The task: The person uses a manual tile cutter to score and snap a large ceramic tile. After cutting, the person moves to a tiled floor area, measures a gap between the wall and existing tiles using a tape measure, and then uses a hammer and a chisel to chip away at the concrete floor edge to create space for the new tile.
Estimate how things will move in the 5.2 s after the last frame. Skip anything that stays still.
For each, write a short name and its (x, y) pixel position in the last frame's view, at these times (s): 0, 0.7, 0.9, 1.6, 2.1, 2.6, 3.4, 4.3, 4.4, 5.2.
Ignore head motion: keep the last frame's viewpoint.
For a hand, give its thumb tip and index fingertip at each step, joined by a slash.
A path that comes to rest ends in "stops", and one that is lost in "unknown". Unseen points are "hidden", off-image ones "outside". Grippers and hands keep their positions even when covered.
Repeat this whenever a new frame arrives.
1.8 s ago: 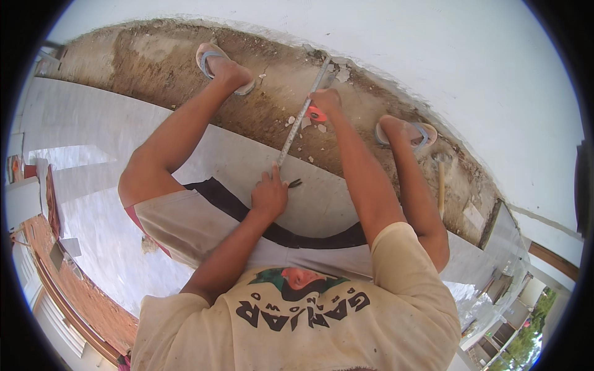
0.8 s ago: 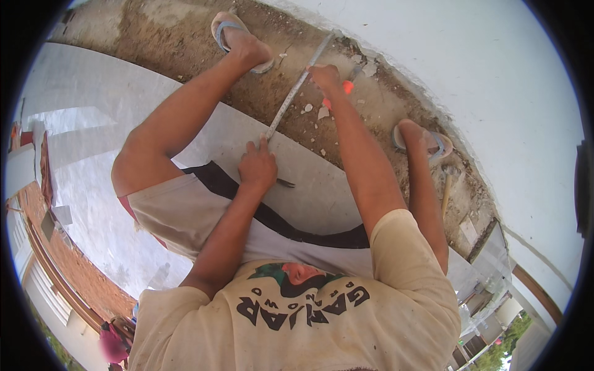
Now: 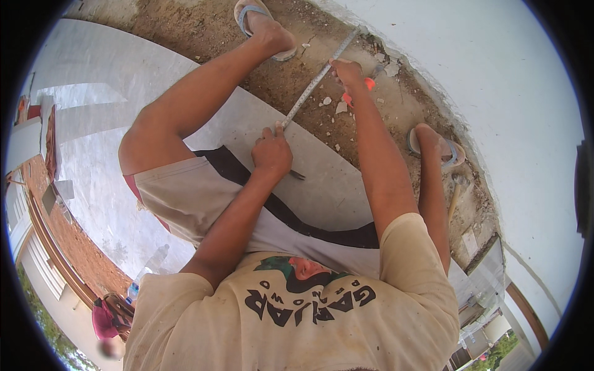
metal tape measure: (278, 134) (278, 132) (286, 138) (320, 135) (308, 190) (329, 188) (332, 192) (335, 190) stops
left hand: (285, 144)/(276, 124) (285, 143)/(277, 124) (292, 148)/(281, 127) (332, 138)/(314, 111) (322, 176)/(312, 171) (338, 172)/(331, 169) (339, 178)/(327, 170) stops
right hand: (330, 60)/(330, 65) (332, 61)/(332, 65) (341, 66)/(338, 69) (336, 131)/(329, 132) (396, 117)/(393, 121) (365, 139)/(362, 137) (391, 107)/(389, 111) stops

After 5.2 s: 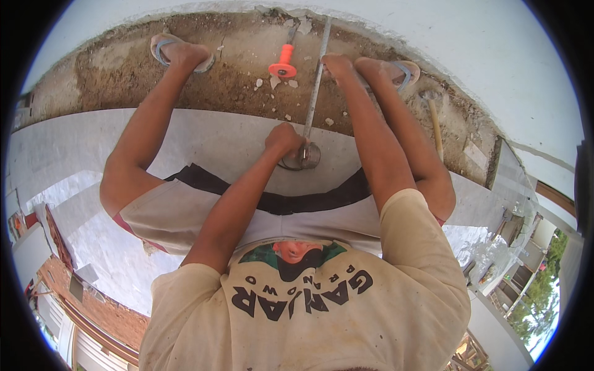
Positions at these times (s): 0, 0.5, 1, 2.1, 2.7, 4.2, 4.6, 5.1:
metal tape measure: (308, 155) (307, 156) (308, 156) (307, 156) (312, 161) (83, 47) (227, 10) (134, 17)
left hand: (306, 143)/(292, 145) (306, 144)/(290, 145) (306, 145)/(291, 145) (306, 144)/(291, 145) (312, 145)/(303, 148) outside/(105, 5) outside (165, 5)/(153, 10)
right hand: (321, 60)/(320, 63) (321, 60)/(320, 62) (320, 60)/(320, 63) (321, 60)/(320, 62) (320, 58)/(319, 60) (439, 29)/(440, 25) (423, 90)/(426, 88) (425, 124)/(435, 120)

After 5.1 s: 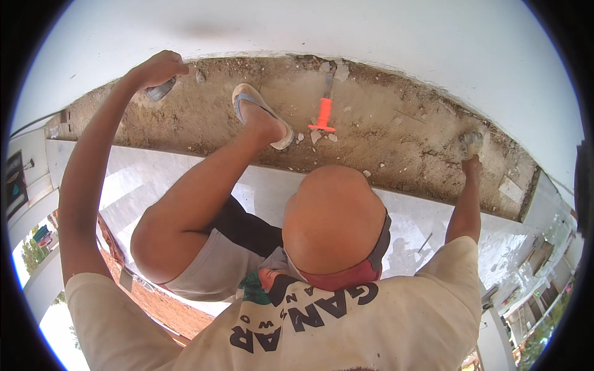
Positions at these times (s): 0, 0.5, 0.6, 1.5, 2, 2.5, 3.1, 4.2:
metal tape measure: (161, 89) (186, 120) (192, 117) (103, 117) outside hidden hidden hidden
wooden-handled hammer: (471, 158) (451, 161) (438, 160) (401, 142) (401, 142) hidden hidden hidden
left hand: (190, 72)/(179, 76) (213, 108)/(203, 110) (216, 107)/(209, 109) (133, 88)/(131, 98) outside unknown
right hand: (465, 160)/(476, 155) (452, 143)/(457, 149) (435, 140)/(443, 140) (389, 299)/(400, 289) outside outside outside (500, 338)/(500, 337)

